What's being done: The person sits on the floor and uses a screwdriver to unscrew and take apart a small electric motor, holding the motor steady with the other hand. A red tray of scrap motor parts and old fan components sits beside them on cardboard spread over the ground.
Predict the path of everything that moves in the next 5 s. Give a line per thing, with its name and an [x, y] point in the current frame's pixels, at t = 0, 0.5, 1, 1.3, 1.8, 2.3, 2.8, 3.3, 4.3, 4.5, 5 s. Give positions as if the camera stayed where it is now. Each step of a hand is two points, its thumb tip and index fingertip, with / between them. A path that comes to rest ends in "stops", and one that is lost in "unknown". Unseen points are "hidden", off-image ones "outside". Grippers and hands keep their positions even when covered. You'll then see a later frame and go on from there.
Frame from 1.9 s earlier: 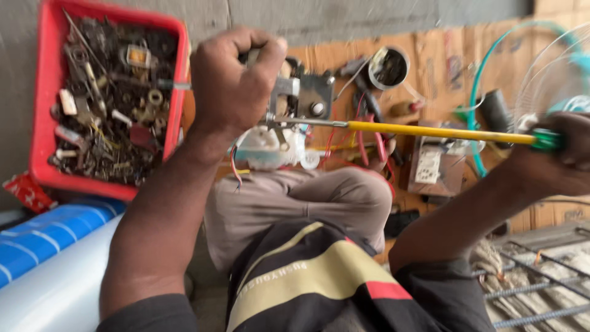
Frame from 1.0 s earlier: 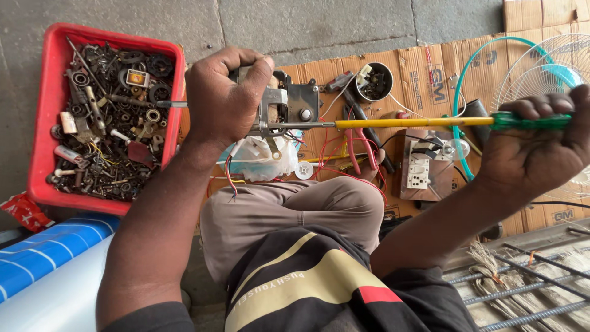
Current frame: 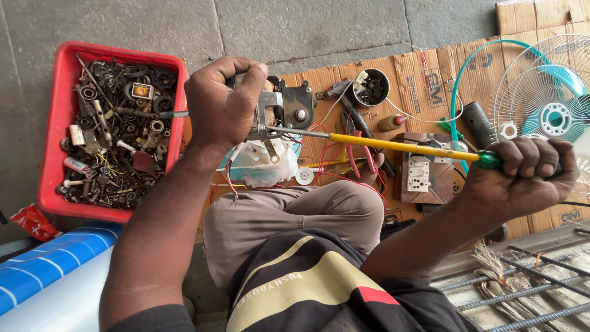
small electric fan motor: [264, 104] [264, 105] [266, 109] [258, 116] [254, 117] stops
yellow screwdriver with green handle: [410, 148] [415, 127] [416, 126] [392, 133] [388, 138] [384, 133] [384, 135] [381, 136] [379, 132] [387, 141] [386, 145]
left hand: [261, 66]/[260, 71] [267, 74]/[259, 72] [262, 74]/[256, 71] [253, 80]/[251, 77] [252, 83]/[250, 81] stops
right hand: [570, 151]/[553, 163] [579, 123]/[551, 125] [577, 111]/[554, 130] [563, 108]/[560, 101] [565, 118]/[560, 116] [535, 110]/[534, 110] [538, 110]/[533, 111] [545, 113]/[541, 106] [538, 111]/[530, 95] [571, 132]/[566, 134] [570, 136]/[558, 147]

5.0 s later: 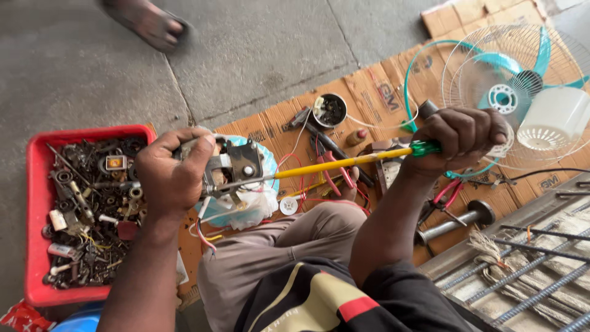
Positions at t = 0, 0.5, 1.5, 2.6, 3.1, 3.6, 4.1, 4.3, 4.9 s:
small electric fan motor: [216, 166] [215, 166] [220, 165] [221, 165] [219, 171] [224, 167] [228, 160] stops
yellow screwdriver with green handle: [350, 161] [348, 162] [358, 161] [353, 163] [343, 187] [333, 213] [331, 213] [419, 207] [413, 187]
left hand: [207, 139]/[207, 134] [205, 140]/[206, 133] [212, 139]/[211, 135] [216, 138]/[215, 135] [219, 146]/[220, 140] [223, 141]/[223, 135] [226, 133]/[223, 129] [227, 131]/[223, 127] [230, 130]/[223, 128]
right hand: [502, 117]/[494, 130] [509, 124]/[503, 135] [509, 117]/[510, 109] [465, 140]/[455, 139] [451, 169]/[421, 171] [415, 212]/[408, 197] [449, 188]/[440, 181] [513, 176]/[522, 140] [507, 148]/[533, 127]

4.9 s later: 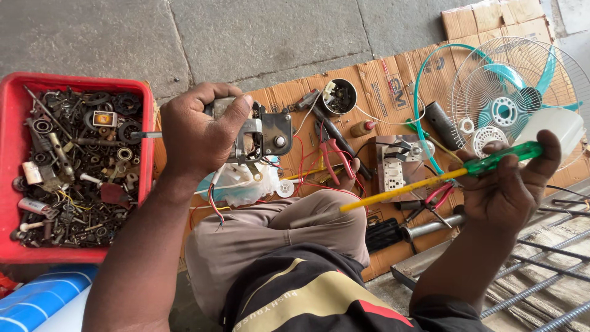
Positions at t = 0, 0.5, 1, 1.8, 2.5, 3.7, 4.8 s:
yellow screwdriver with green handle: [415, 185] [423, 167] [419, 163] [418, 151] [412, 150] [397, 146] [389, 141]
right hand: [514, 159]/[542, 142] [510, 160]/[562, 143] [512, 153]/[561, 139] [509, 151]/[557, 137] [501, 150]/[548, 134] [484, 137]/[515, 126] [478, 138]/[506, 127]

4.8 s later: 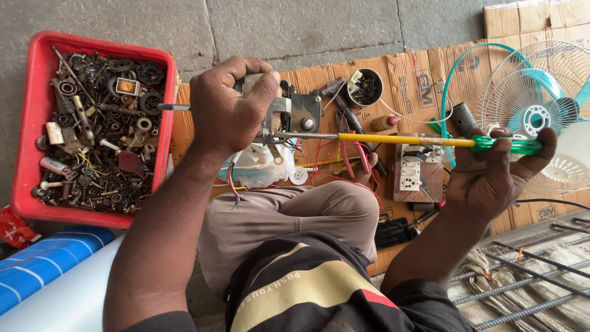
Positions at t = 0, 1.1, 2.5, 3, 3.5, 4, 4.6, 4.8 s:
small electric fan motor: [272, 111] [257, 110] [249, 109] [247, 109] [252, 108] [253, 108] [261, 106] [265, 106]
yellow screwdriver with green handle: [412, 140] [392, 129] [396, 140] [387, 134] [391, 137] [396, 136] [400, 121] [384, 127]
left hand: [272, 74]/[269, 71] [255, 74]/[253, 68] [247, 74]/[247, 71] [248, 76]/[247, 71] [251, 75]/[252, 71] [254, 74]/[252, 70] [260, 71]/[256, 68] [264, 70]/[260, 69]
right hand: [510, 147]/[543, 138] [552, 123]/[543, 121] [587, 131]/[572, 147] [558, 127]/[550, 136] [565, 135]/[561, 134] [572, 127]/[568, 128] [513, 116]/[492, 108] [431, 112]/[433, 101]

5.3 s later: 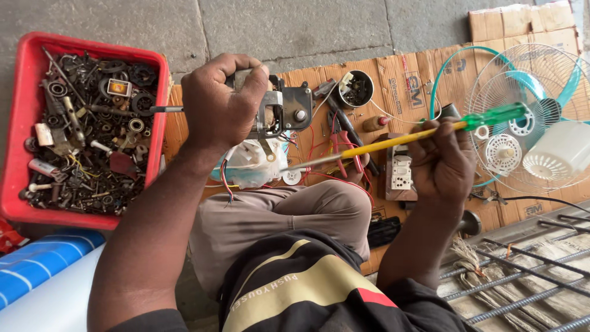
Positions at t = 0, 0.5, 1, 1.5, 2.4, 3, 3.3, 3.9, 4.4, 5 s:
small electric fan motor: [264, 105] [263, 107] [264, 106] [263, 103] [264, 104] [263, 104] [262, 104] [246, 109] stops
yellow screwdriver with green handle: [406, 139] [414, 123] [408, 122] [404, 123] [404, 123] [400, 117] [399, 119] [371, 129] [369, 121] [372, 122]
left hand: [261, 70]/[258, 70] [261, 70]/[262, 69] [261, 69]/[262, 71] [260, 66]/[256, 67] [261, 67]/[257, 67] [261, 67]/[257, 67] [254, 70]/[251, 67] [239, 74]/[237, 69] stops
right hand: [455, 125]/[449, 118] [461, 117]/[452, 115] [454, 115]/[449, 114] [447, 121]/[448, 113] [443, 118]/[435, 114] [434, 114]/[432, 109] [426, 116]/[427, 107] [397, 121]/[398, 110] [396, 114]/[394, 107] [393, 115]/[398, 102]

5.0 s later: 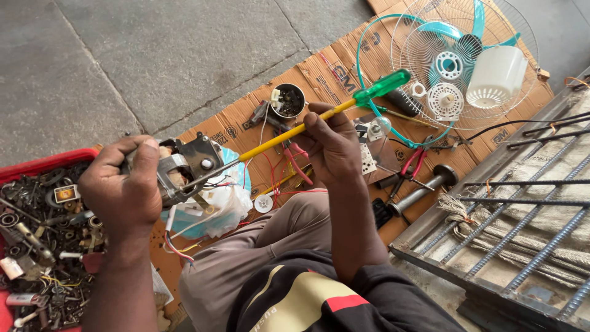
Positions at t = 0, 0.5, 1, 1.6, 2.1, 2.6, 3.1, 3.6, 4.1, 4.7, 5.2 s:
small electric fan motor: [171, 170] [175, 168] [176, 165] [179, 165] [184, 162] [186, 162] [183, 162] [172, 169] [169, 169] [186, 161] [185, 151]
yellow screwdriver with green handle: [300, 129] [306, 128] [308, 125] [312, 117] [326, 111] [327, 108] [323, 115] [304, 127] [304, 127] [337, 117] [329, 121]
left hand: [148, 144]/[146, 138] [151, 141]/[151, 136] [154, 140]/[152, 135] [157, 136]/[154, 133] [161, 135]/[162, 134] [163, 133]/[163, 133] [160, 137]/[160, 135] [149, 143]/[148, 141] [148, 145]/[147, 140] [164, 133]/[164, 132] [156, 124]/[152, 124]
right hand: [315, 115]/[314, 102] [329, 115]/[325, 101] [326, 109]/[327, 94] [328, 110]/[329, 90] [340, 107]/[347, 82] [342, 109]/[351, 86] [343, 117]/[350, 90] [326, 124]/[333, 96] [326, 121]/[333, 97] [342, 107]/[348, 81] [286, 128]/[278, 116]

